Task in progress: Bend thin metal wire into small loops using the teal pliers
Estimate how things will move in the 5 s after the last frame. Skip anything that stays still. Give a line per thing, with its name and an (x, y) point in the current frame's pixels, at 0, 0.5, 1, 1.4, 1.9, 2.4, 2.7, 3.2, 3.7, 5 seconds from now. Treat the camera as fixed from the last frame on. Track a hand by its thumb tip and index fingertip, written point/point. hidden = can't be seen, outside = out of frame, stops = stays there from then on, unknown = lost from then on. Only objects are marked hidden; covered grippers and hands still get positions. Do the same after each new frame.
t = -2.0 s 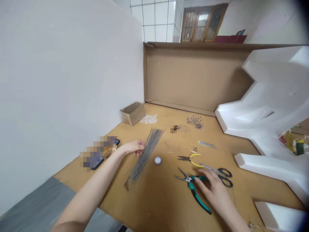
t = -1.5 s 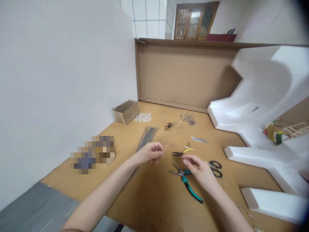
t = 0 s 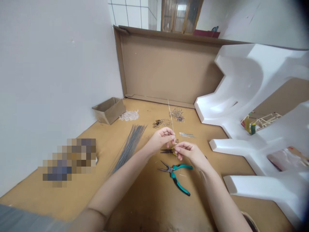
thin metal wire: (173, 131) (174, 135) (182, 144) (180, 148) (180, 140) (182, 140) (181, 139) (181, 145) (186, 145) (186, 143)
left hand: (177, 137)/(174, 135) (177, 138)/(174, 137) (175, 142)/(175, 142) (179, 142)/(177, 143) (177, 137)/(175, 138) (177, 137)/(178, 139) (178, 137)/(178, 139) (178, 151)/(177, 153) (185, 148)/(182, 148) (185, 147)/(183, 147)
right hand: (177, 148)/(175, 149) (176, 147)/(176, 150) (183, 145)/(183, 150) (180, 147)/(181, 151) (184, 143)/(181, 140) (186, 144)/(183, 141) (188, 142)/(186, 140) (184, 145)/(182, 145) (190, 141)/(187, 141) (189, 142)/(185, 141)

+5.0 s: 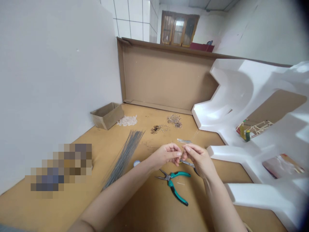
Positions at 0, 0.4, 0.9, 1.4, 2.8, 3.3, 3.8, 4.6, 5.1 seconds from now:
left hand: (182, 153)/(180, 153) (182, 153)/(181, 165) (184, 156)/(177, 165) (184, 158)/(182, 164) (181, 158)/(176, 159) (182, 158)/(178, 166) (184, 156)/(181, 156) (182, 157)/(180, 157) (183, 153)/(180, 153)

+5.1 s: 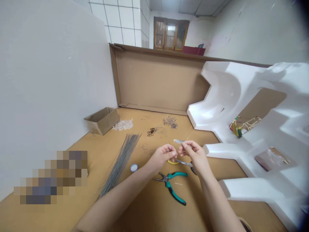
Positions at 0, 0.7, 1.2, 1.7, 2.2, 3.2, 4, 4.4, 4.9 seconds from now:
thin metal wire: (181, 146) (181, 145) (180, 148) (180, 149) (180, 150) (173, 143) (180, 150) (184, 144) (183, 149)
left hand: (177, 153)/(175, 153) (176, 153)/(176, 153) (178, 153)/(176, 154) (179, 154)/(177, 155) (178, 155)/(177, 155) (171, 147)/(171, 147) (176, 153)/(174, 153) (174, 151)/(173, 152) (176, 153)/(175, 155)

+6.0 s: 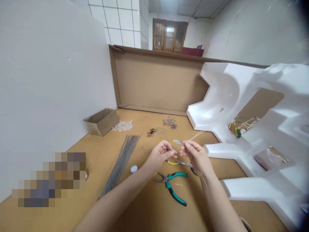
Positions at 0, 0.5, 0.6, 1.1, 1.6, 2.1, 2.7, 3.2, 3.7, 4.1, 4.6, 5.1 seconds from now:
thin metal wire: (186, 143) (185, 145) (187, 144) (186, 143) (188, 144) (188, 144) (185, 147) (182, 150) (171, 147) (169, 145) (170, 147) (165, 139)
left hand: (175, 151)/(171, 151) (175, 151)/(178, 152) (175, 151)/(180, 157) (176, 151)/(174, 163) (179, 156)/(175, 165) (181, 158)/(175, 167) (183, 161)/(184, 161) (182, 165)/(179, 166) (174, 153)/(171, 154) (172, 152)/(170, 152) (172, 153)/(170, 153) (168, 149)/(165, 149)
right hand: (186, 144)/(183, 143) (186, 146)/(183, 146) (187, 146)/(182, 145) (186, 145)/(182, 147) (186, 147)/(183, 149) (186, 148)/(182, 149) (182, 149)/(179, 151) (182, 149)/(178, 147) (178, 157)/(175, 153) (171, 170)/(170, 173) (167, 166)/(164, 172) (179, 198)/(173, 173)

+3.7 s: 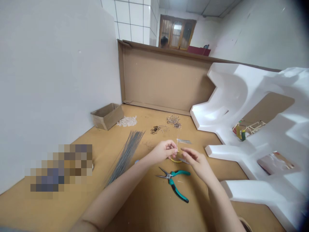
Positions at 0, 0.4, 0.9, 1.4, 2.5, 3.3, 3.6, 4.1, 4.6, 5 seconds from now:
thin metal wire: (177, 145) (176, 142) (176, 144) (172, 137) (156, 127) (166, 136) (163, 130) (161, 129) (163, 129) (164, 130)
teal-handled pliers: (174, 180) (174, 180) (174, 180) (173, 180) (190, 152) (184, 149) (185, 147) (179, 150) stops
left hand: (179, 151)/(177, 151) (178, 150)/(176, 149) (178, 150)/(176, 150) (174, 146)/(171, 146) (167, 136)/(165, 137) (172, 139)/(168, 140) stops
right hand: (184, 155)/(180, 151) (176, 167)/(174, 169) (172, 163)/(169, 169) (181, 195)/(176, 170) (182, 153)/(181, 150) (176, 151)/(175, 152) (176, 149)/(176, 148) (175, 152)/(173, 149) (176, 154)/(173, 152) (176, 154)/(174, 152)

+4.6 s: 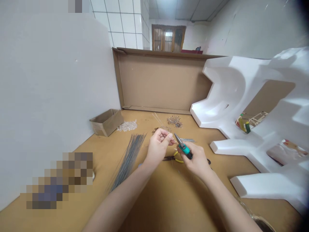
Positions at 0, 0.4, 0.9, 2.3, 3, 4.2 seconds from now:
thin metal wire: (164, 127) (165, 128) (170, 138) (160, 150) (161, 150) (165, 134)
teal-handled pliers: (184, 148) (185, 148) (190, 143) (184, 145) (185, 145) (198, 141)
left hand: (174, 135)/(169, 136) (174, 134)/(170, 136) (179, 139)/(175, 139) (176, 142)/(176, 142) (177, 143)/(178, 143) (179, 140)/(174, 140)
right hand: (181, 152)/(178, 150) (181, 151)/(178, 150) (183, 146)/(182, 149) (178, 149)/(178, 151) (178, 146)/(180, 155) (189, 142)/(187, 146)

